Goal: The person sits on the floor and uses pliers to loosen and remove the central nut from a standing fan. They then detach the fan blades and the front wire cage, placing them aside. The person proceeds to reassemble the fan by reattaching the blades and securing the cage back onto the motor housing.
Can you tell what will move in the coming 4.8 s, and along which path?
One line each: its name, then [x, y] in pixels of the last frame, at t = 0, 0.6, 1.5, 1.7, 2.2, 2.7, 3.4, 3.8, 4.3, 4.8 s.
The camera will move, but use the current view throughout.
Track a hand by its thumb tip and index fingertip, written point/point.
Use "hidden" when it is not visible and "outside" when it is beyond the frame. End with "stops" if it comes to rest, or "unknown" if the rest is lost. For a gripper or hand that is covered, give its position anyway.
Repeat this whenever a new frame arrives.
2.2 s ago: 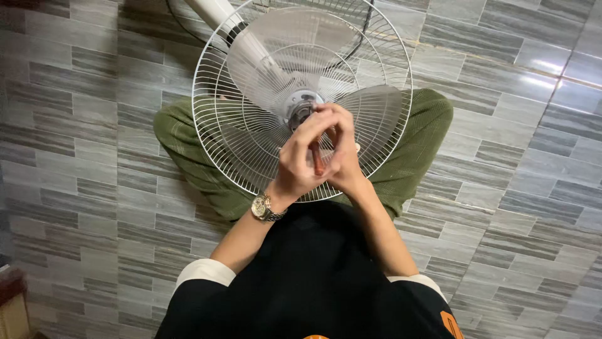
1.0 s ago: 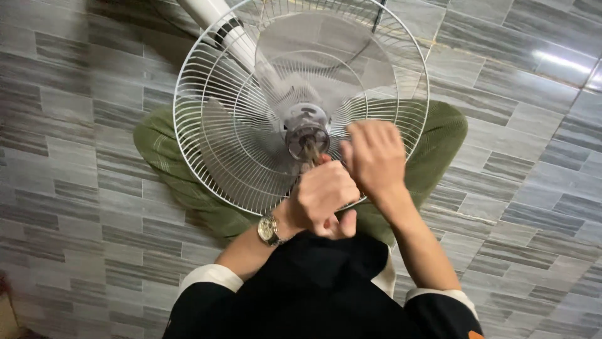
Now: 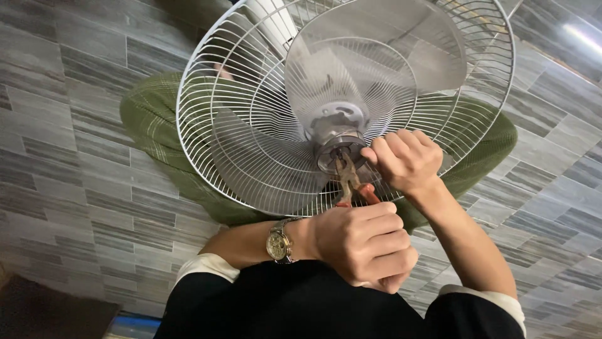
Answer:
red-handled pliers: [357, 198] [354, 197] [355, 199] [356, 201] [358, 198] [357, 203] [352, 204] [351, 203] [351, 205] [361, 235]
left hand: [412, 264]/[404, 252] [403, 261]/[396, 257] [393, 279]/[393, 270] [392, 281]/[390, 271] [398, 261]/[391, 258] [394, 265]/[412, 261] [381, 282]/[349, 267] [363, 278]/[340, 265] [369, 287]/[344, 272] [363, 314]/[357, 306]
right hand: [364, 139]/[384, 150] [363, 138]/[387, 150] [339, 149]/[371, 125] [329, 153]/[362, 122] [370, 184]/[396, 149] [375, 169]/[386, 164] [358, 204]/[360, 193] [356, 205]/[359, 193] [357, 207]/[361, 197] [364, 238]/[368, 227]

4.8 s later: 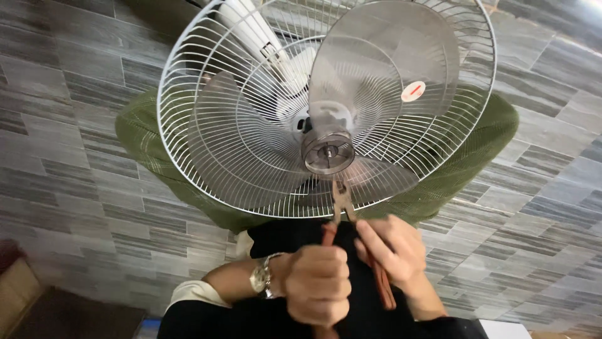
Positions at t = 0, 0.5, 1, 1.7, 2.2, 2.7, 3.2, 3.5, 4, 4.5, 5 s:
red-handled pliers: [349, 234] [446, 240] [450, 236] [373, 232] [335, 212] [331, 210] [329, 209] [330, 208] [318, 209] stops
left hand: [345, 314]/[342, 305] [322, 164]/[319, 152] [322, 157]/[325, 150] [345, 246]/[339, 217] [350, 280]/[354, 269] [344, 277]/[350, 264] [342, 279]/[347, 260] [344, 278]/[350, 259] [369, 311]/[382, 245] [374, 303]/[383, 252] [374, 286]/[378, 259]
right hand: [355, 236]/[358, 225] [459, 249]/[459, 242] [455, 244]/[449, 235] [382, 231]/[370, 213] [352, 194]/[341, 183] [345, 194]/[334, 185] [341, 190]/[333, 183] [341, 190]/[334, 181] [335, 208]/[332, 183] [399, 191]/[398, 170] [380, 162]/[386, 176]

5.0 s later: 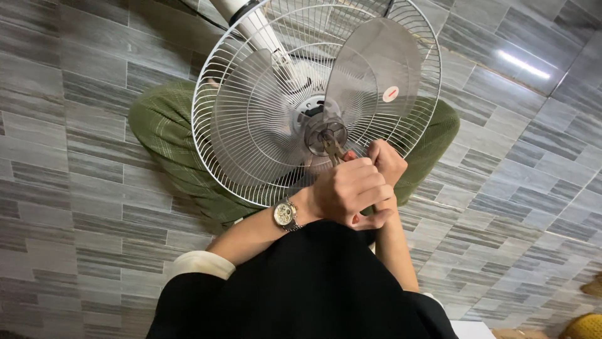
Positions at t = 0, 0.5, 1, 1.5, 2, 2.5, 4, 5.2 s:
red-handled pliers: [341, 162] [338, 157] [338, 159] [339, 158] [338, 159] [343, 161] [343, 157] [340, 149]
left hand: [390, 209]/[389, 192] [394, 201]/[390, 184] [391, 210]/[391, 195] [391, 210]/[391, 193] [374, 199]/[394, 190] [386, 213]/[363, 202] [393, 200]/[398, 182] [388, 189]/[385, 183]
right hand: [366, 149]/[370, 164] [353, 156]/[363, 169] [370, 136]/[383, 147] [373, 132]/[388, 141] [373, 129]/[389, 141] [376, 128]/[389, 139] [376, 126]/[389, 137] [377, 124]/[394, 132]

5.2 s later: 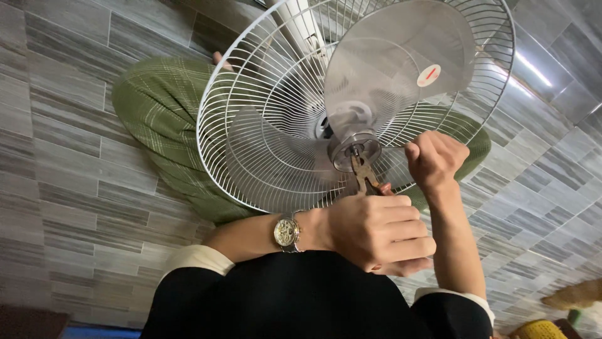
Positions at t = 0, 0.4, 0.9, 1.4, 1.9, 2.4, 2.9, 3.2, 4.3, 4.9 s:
red-handled pliers: [372, 188] [371, 187] [370, 192] [365, 203] [380, 241] outside [470, 314] outside stops
translucent fan blades: [354, 148] [357, 148] [353, 148] [346, 148] [345, 143] [334, 123] [330, 123] [327, 89] [329, 92] [330, 95]
left hand: [428, 259]/[421, 244] [429, 248]/[419, 244] [426, 252]/[417, 246] [417, 266]/[420, 252] [416, 275]/[423, 245] [415, 332]/[419, 311] [345, 182]/[338, 159] [341, 135]/[316, 117] [339, 155]/[324, 113] [341, 160]/[330, 117]
right hand: [409, 150]/[422, 156] [412, 118]/[434, 138] [412, 129]/[426, 153] [394, 161]/[397, 171] [394, 155]/[399, 167] [366, 224]/[369, 207] [425, 208]/[431, 212] [432, 205]/[447, 201] [355, 143]/[364, 138] [357, 143]/[364, 139]

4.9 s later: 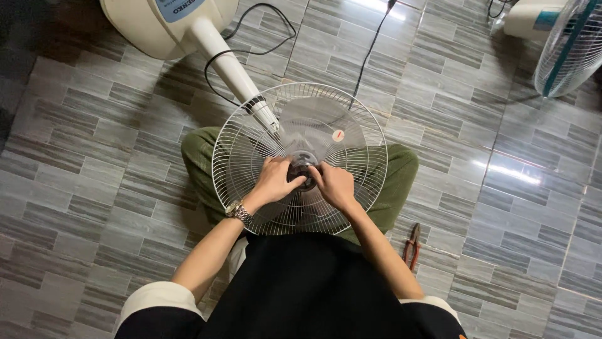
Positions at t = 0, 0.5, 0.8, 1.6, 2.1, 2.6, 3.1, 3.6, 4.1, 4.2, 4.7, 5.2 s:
translucent fan blades: [303, 171] [304, 170] [303, 171] [306, 172] [309, 172] [310, 173] [308, 177] [311, 167] [309, 163] [307, 164] [306, 162] [315, 126]
white standing fan with wire cage: [299, 157] [299, 157] [299, 157] [299, 157] [299, 157] [299, 157] [299, 157] [299, 157] [299, 157] [299, 157] [296, 148] [303, 118]
left hand: [304, 180]/[293, 161] [305, 180]/[295, 162] [304, 180]/[294, 162] [304, 168]/[291, 163] [302, 169]/[287, 169] [301, 166]/[288, 170] [296, 168]/[295, 168] [309, 160]/[296, 167] [308, 151]/[294, 151] [308, 152]/[293, 150] [306, 151]/[291, 153] [309, 111]/[297, 125]
right hand: [311, 170]/[321, 176] [311, 169]/[321, 174] [310, 170]/[320, 175] [310, 175]/[320, 177] [304, 177]/[319, 182] [314, 174]/[323, 182] [312, 175]/[319, 176] [313, 163]/[320, 165] [311, 156]/[319, 162] [311, 156]/[319, 161] [311, 157]/[317, 161] [314, 118]/[325, 129]

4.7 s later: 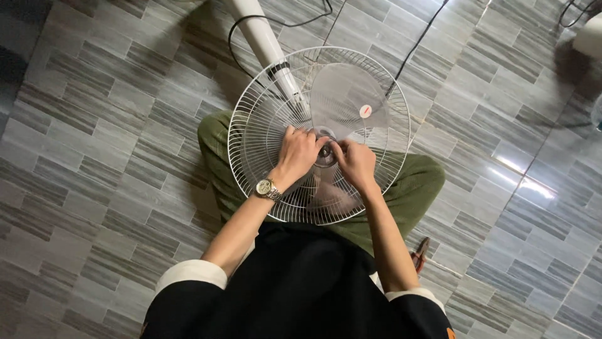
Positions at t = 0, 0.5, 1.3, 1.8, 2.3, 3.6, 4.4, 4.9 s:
translucent fan blades: [325, 150] [340, 116] [360, 97] [351, 128] [347, 134] [341, 128] [338, 128] [336, 130]
white standing fan with wire cage: [319, 135] [331, 104] [349, 97] [345, 124] [342, 125] [338, 124] stops
left hand: [329, 140]/[312, 139] [341, 97]/[325, 110] [355, 76]/[355, 81] [351, 117]/[338, 122] [353, 128]/[330, 133] [347, 129]/[325, 126] [342, 128]/[322, 127] [340, 129]/[320, 130]
right hand: [333, 146]/[338, 151] [344, 106]/[353, 119] [365, 83]/[376, 103] [357, 118]/[363, 136] [354, 126]/[362, 137] [348, 119]/[360, 133] [346, 119]/[355, 134] [343, 123]/[356, 134]

